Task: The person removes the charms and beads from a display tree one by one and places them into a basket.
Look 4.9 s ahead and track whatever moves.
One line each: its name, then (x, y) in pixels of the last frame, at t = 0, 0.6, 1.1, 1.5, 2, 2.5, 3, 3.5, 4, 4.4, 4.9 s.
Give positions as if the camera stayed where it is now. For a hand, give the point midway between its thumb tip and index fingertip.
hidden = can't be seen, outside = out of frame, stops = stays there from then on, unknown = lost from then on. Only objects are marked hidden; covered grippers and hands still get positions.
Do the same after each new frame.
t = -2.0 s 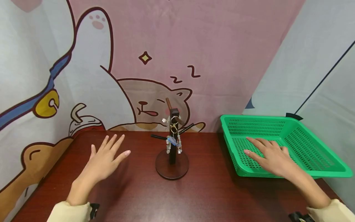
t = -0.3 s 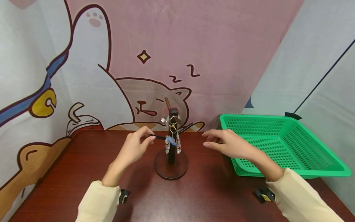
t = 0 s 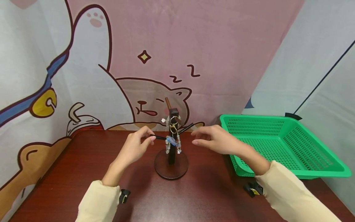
gold keyring with blue charm: (173, 132) (173, 132) (173, 133) (174, 133) (177, 134) (179, 135) (181, 136) (183, 138) (184, 138) (186, 139) (193, 141)
right hand: (196, 140) (183, 135) (181, 131) (183, 132) (185, 134) (186, 135) (188, 137) (191, 139) (192, 139) (194, 139) (201, 140)

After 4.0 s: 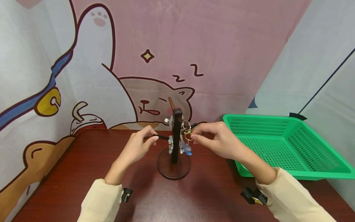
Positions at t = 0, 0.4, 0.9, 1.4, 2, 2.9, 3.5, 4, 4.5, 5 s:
gold keyring with blue charm: (187, 138) (189, 138) (196, 141) (201, 141) (215, 140) (242, 141) (251, 150) (250, 156) (248, 163) (248, 163)
right hand: (196, 139) (197, 139) (205, 140) (210, 138) (224, 136) (252, 137) (262, 147) (263, 152) (258, 146) (249, 142)

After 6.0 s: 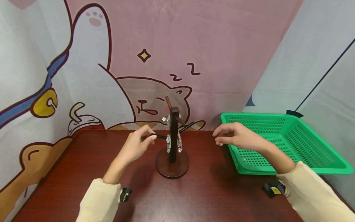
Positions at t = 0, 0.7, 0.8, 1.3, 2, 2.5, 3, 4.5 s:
clear bead bracelet: (180, 142) (180, 142) (180, 142) (180, 142) (180, 143) (180, 143) (181, 143) (189, 135)
right hand: (219, 141) (198, 144) (196, 145) (190, 144) (184, 144) (184, 144) (185, 144) (197, 135)

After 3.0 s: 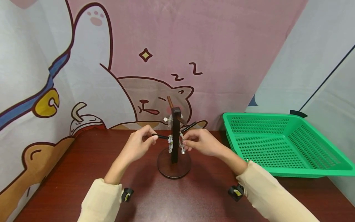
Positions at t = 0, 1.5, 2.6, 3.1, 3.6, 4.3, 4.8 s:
clear bead bracelet: (183, 143) (191, 136) (202, 127) (209, 127) (222, 128) (244, 137) (253, 150)
right hand: (187, 144) (199, 136) (211, 128) (219, 128) (233, 130) (256, 137) (265, 149)

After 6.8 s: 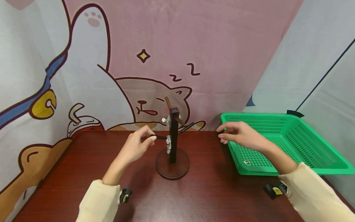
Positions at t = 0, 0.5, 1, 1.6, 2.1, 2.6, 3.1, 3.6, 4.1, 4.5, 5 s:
left hand: (158, 138) (158, 138) (158, 138) (158, 138) (158, 137) (153, 135) (157, 131) (163, 123) (157, 119) (153, 114) (152, 112)
right hand: (222, 136) (207, 133) (196, 126) (194, 127) (195, 128) (197, 131) (197, 134) (194, 137) (188, 142) (186, 148) (187, 138)

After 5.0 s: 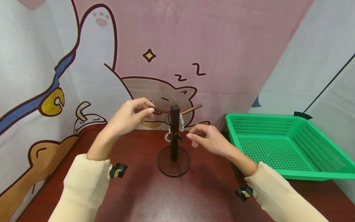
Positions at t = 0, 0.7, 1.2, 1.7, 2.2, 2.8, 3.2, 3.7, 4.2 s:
pale bead bracelet with white charm: (181, 122) (181, 122) (184, 121) (187, 120) (190, 117) (198, 114) (204, 111) (209, 120) (213, 124)
right hand: (191, 138) (184, 131) (190, 128) (195, 123) (201, 120) (208, 116) (214, 114) (218, 117) (221, 121)

